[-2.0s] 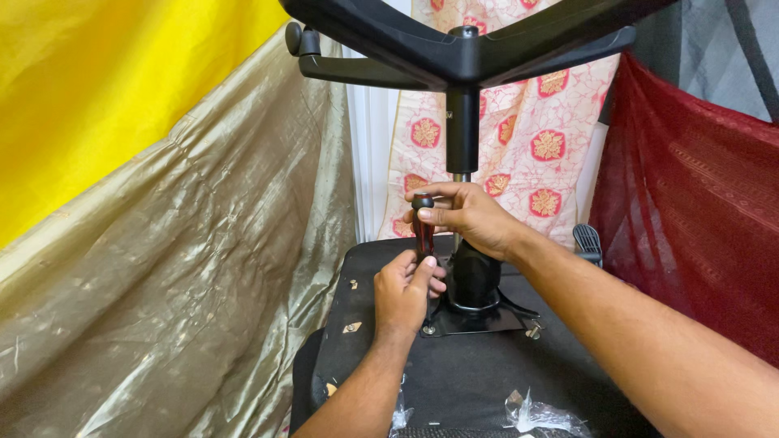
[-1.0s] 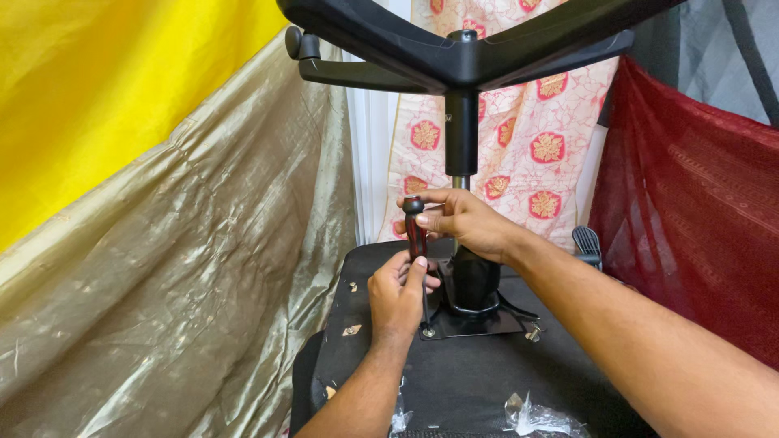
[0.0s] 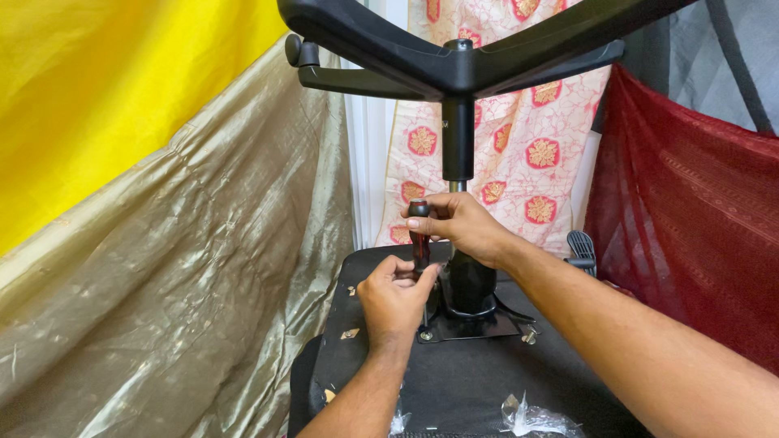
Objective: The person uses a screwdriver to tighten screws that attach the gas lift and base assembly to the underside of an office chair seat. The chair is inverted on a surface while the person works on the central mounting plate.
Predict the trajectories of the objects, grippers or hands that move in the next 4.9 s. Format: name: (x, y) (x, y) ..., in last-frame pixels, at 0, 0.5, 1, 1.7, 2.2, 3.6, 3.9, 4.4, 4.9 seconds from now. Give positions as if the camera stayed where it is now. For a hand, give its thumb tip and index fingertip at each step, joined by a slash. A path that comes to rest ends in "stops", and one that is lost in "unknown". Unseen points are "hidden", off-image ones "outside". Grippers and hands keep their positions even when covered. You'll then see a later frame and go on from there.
left hand: (435, 264)/(418, 268) (426, 263)/(434, 256) (435, 264)/(426, 264) (431, 260)/(433, 257) (439, 268)/(431, 262) (443, 269)/(425, 260) (432, 265)/(433, 253) (422, 264)/(436, 259) (439, 269)/(424, 267)

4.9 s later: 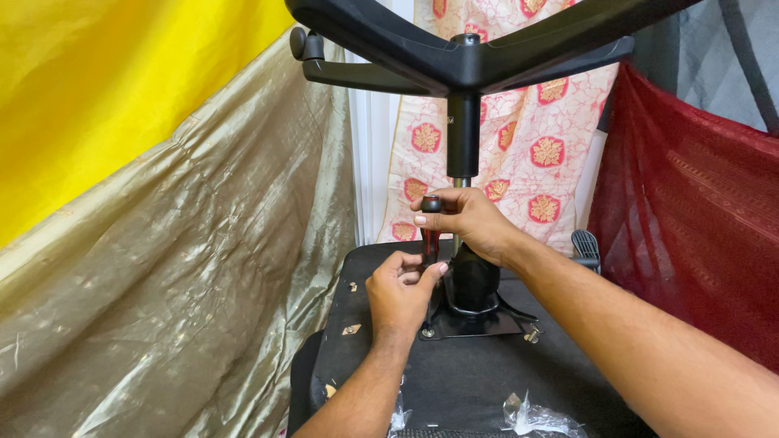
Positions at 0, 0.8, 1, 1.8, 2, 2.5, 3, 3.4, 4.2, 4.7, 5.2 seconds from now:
right hand: (419, 221)/(415, 211) (428, 216)/(414, 196) (418, 220)/(414, 210) (420, 221)/(407, 211) (420, 221)/(405, 213) (411, 230)/(408, 227) (415, 227)/(406, 226) (415, 227)/(406, 226) (420, 227)/(402, 202) (425, 218)/(413, 209) (424, 221)/(411, 204)

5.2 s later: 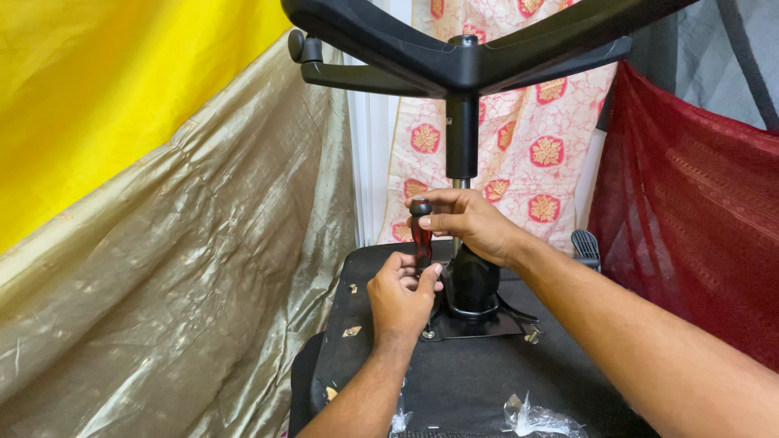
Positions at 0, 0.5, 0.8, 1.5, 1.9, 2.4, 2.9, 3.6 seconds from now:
left hand: (437, 266)/(426, 266) (440, 265)/(421, 267) (442, 263)/(424, 266) (443, 265)/(427, 264) (442, 268)/(425, 266) (439, 263)/(440, 258) (439, 264)/(426, 265) (432, 263)/(419, 265)
right hand: (424, 222)/(411, 205) (415, 227)/(410, 214) (420, 222)/(408, 210) (416, 223)/(409, 211) (415, 231)/(412, 218) (431, 222)/(406, 203) (416, 229)/(410, 218) (417, 236)/(397, 212)

